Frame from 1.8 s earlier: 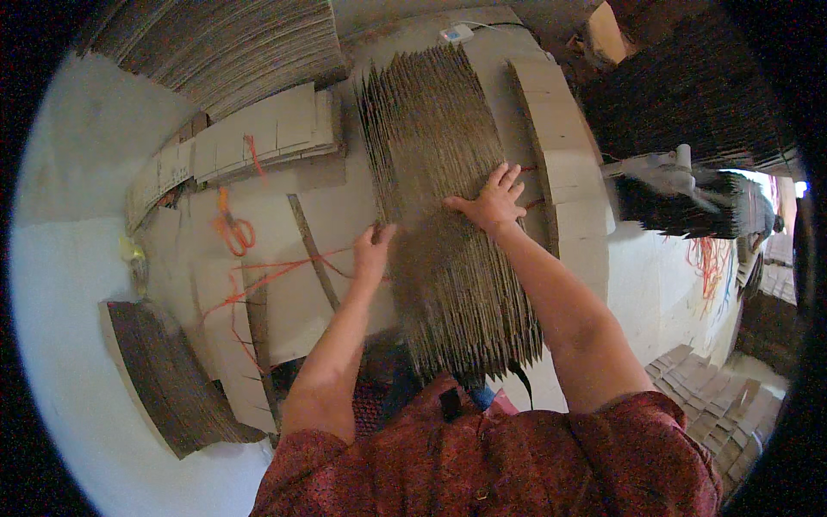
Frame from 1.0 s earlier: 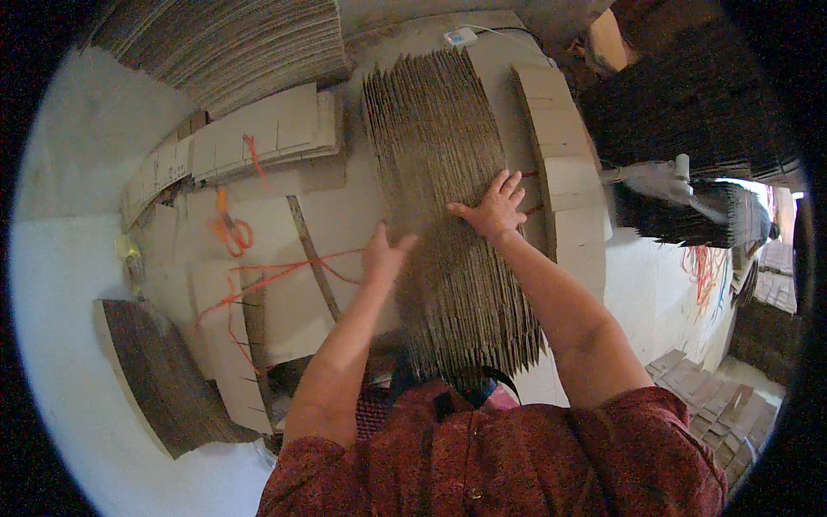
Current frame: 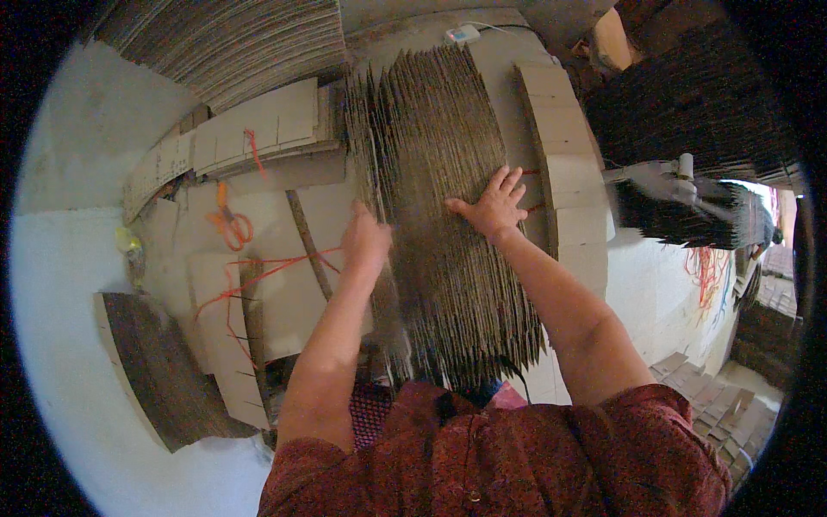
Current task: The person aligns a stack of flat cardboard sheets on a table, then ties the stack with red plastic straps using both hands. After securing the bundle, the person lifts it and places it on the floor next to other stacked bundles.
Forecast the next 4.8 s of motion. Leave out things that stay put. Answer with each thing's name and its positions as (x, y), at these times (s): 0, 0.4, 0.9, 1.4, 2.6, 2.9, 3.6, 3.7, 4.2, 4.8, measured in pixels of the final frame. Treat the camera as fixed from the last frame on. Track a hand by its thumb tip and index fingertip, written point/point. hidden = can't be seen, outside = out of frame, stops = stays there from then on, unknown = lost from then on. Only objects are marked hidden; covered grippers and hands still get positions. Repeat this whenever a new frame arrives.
left hand: (381, 225)/(354, 203) (401, 218)/(366, 200) (383, 224)/(348, 201) (429, 229)/(375, 206) (394, 234)/(338, 198) (375, 231)/(329, 193) (403, 211)/(354, 174) (414, 212)/(366, 174) (413, 212)/(372, 183) (389, 200)/(386, 193)

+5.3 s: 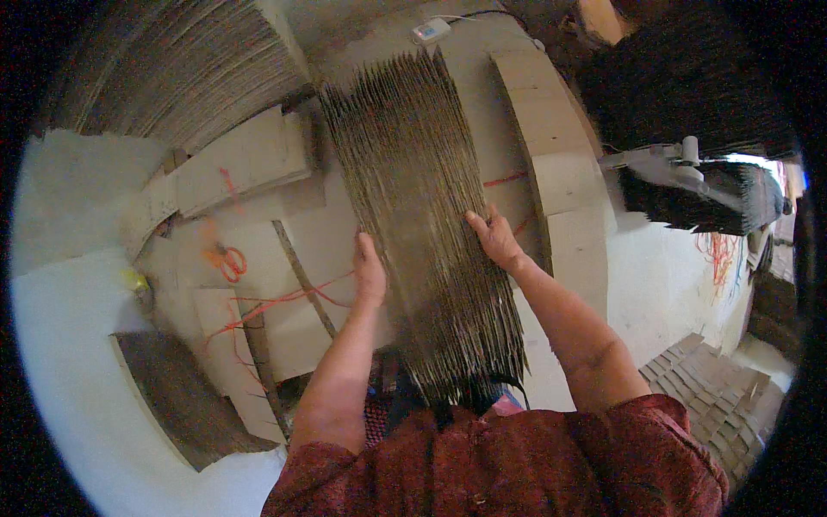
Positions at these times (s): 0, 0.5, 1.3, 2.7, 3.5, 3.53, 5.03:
stack of flat cardboard sheets: (424, 230) (423, 219) (408, 207) (417, 209) (422, 204) stops
red plastic strap: (336, 279) (336, 279) (336, 279) (336, 279) (490, 181) (492, 180) (409, 161)
left hand: (362, 234)/(360, 231) (365, 234)/(369, 232) (351, 135)/(336, 112) (491, 225)/(493, 206) (488, 221)/(489, 205) (488, 221)/(489, 205) (504, 211)/(508, 196)
right hand: (469, 215)/(479, 204) (473, 214)/(482, 202) (473, 218)/(487, 211) (503, 199)/(499, 208) (489, 201)/(487, 200) (489, 204)/(489, 201) (429, 177)/(423, 177)

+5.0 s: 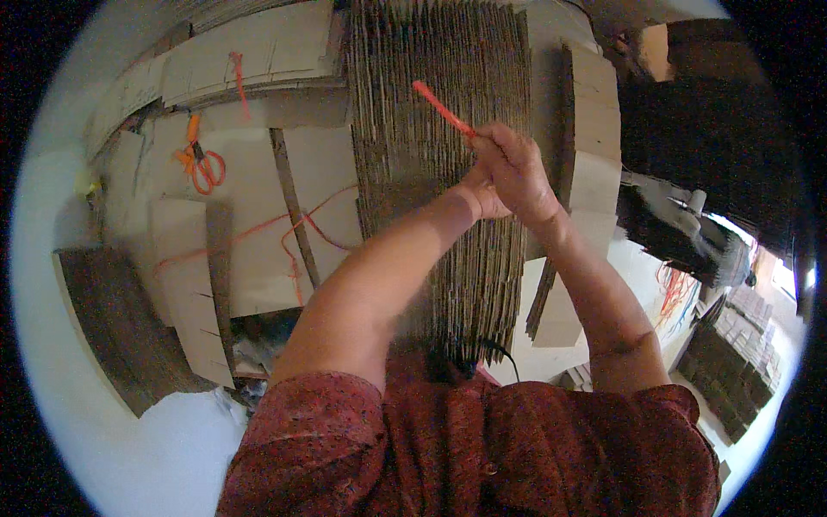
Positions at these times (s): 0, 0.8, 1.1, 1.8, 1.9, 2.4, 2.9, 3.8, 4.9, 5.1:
stack of flat cardboard sheets: (437, 162) (456, 180) (455, 186) (460, 192) (462, 190) (463, 186) (463, 192) (454, 188) stops
red plastic strap: (452, 119) (460, 174) (460, 174) (460, 177) (457, 178) (438, 190) (367, 174) (434, 183) (458, 188) (471, 186)
left hand: (517, 198)/(524, 184) (391, 209)/(388, 184) (350, 195)/(343, 176) (356, 193)/(352, 192) (370, 191)/(368, 192) (321, 141)/(349, 153) (156, 139)/(157, 126) (370, 180)/(373, 180) (351, 162)/(355, 180) (351, 156)/(357, 171)
right hand: (480, 146)/(473, 143) (390, 185)/(379, 175) (389, 172)/(380, 167) (389, 167)/(387, 165) (390, 168)/(388, 164) (386, 190)/(385, 183) (393, 185)/(395, 187) (381, 186)/(379, 185) (389, 165)/(398, 188) (401, 167)/(400, 188)

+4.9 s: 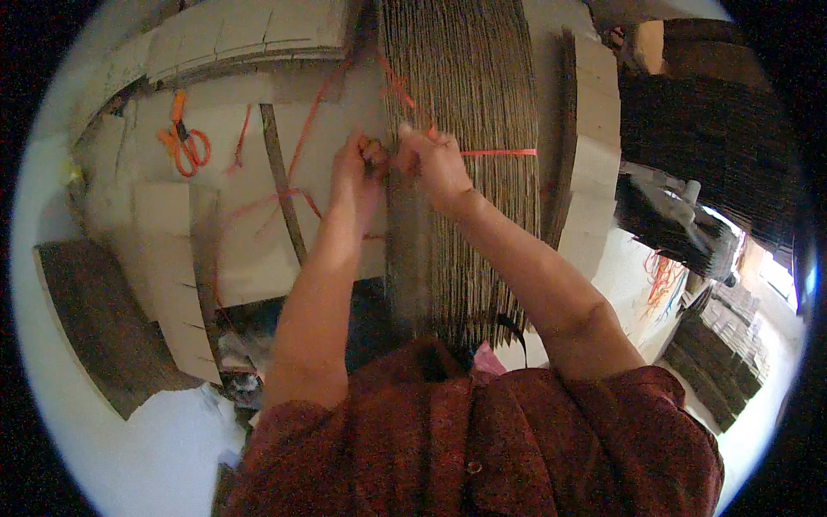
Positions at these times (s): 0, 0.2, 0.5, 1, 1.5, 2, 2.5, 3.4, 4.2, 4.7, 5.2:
red plastic strap: (476, 153) (485, 152) (460, 155) (454, 154) (437, 154) (472, 152) (468, 155) (466, 152) (463, 152) (465, 152) (453, 137)
left hand: (356, 130)/(360, 149) (354, 127)/(361, 142) (357, 138)/(371, 140) (370, 116)/(380, 122) (372, 129)/(379, 136) (388, 143)/(391, 158) (340, 141)/(352, 164) (386, 152)/(391, 148) (391, 163)/(395, 155) (383, 162)/(387, 162) (348, 168)/(329, 149)
right hand: (401, 131)/(411, 154) (415, 132)/(413, 153) (394, 133)/(388, 153) (432, 143)/(423, 174) (462, 107)/(451, 124) (398, 154)/(391, 143) (401, 166)/(393, 151) (402, 162)/(399, 148) (401, 162)/(399, 149) (402, 169)/(404, 169) (510, 195)/(530, 179)

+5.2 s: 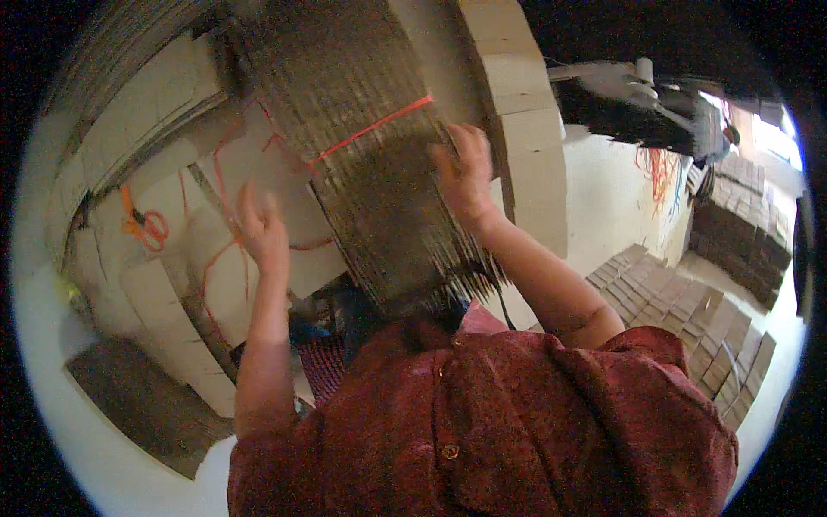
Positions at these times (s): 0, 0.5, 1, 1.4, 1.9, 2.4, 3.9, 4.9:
stack of flat cardboard sheets: (368, 145) (364, 141) (363, 127) (358, 140) (357, 145) (354, 150) (368, 141) (372, 144)
red plastic strap: (308, 247) (308, 247) (450, 132) (447, 128) (387, 170) (386, 201) (358, 226) (374, 211)
left hand: (270, 193)/(251, 181) (412, 188)/(411, 157) (444, 242)/(442, 226) (445, 240)/(447, 222) (464, 233)/(471, 210) (351, 268)/(345, 255) (157, 233)/(179, 223) (318, 229)/(312, 222)
right hand: (435, 151)/(448, 126) (456, 149)/(454, 167) (431, 147)/(428, 145) (443, 139)/(434, 140) (413, 190)/(407, 186) (322, 216)/(309, 210) (338, 226)/(330, 227) (329, 235)/(326, 229)

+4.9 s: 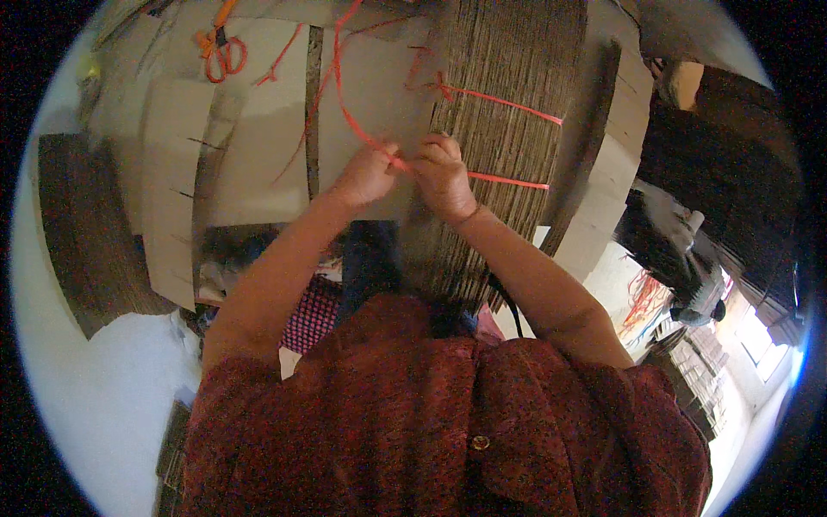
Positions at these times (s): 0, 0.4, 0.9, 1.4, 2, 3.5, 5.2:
stack of flat cardboard sheets: (498, 129) (478, 126) (478, 126) (478, 126) (478, 126) (478, 126) (484, 130)
red plastic strap: (495, 100) (495, 100) (495, 100) (495, 100) (495, 100) (495, 100) (481, 111)
red plastic strap: (488, 177) (479, 183) (467, 182) (468, 182) (483, 185) (483, 188) (454, 189)
left hand: (400, 163)/(397, 155) (373, 160)/(378, 168) (358, 145)/(366, 156) (374, 139)/(380, 147) (409, 155)/(404, 159) (392, 178)/(396, 169) (430, 86)/(424, 81)
right hand: (411, 174)/(412, 167) (404, 176)/(397, 174) (425, 138)/(413, 152) (421, 150)/(408, 160) (403, 125)/(402, 127) (395, 177)/(392, 168) (529, 123)/(528, 126)

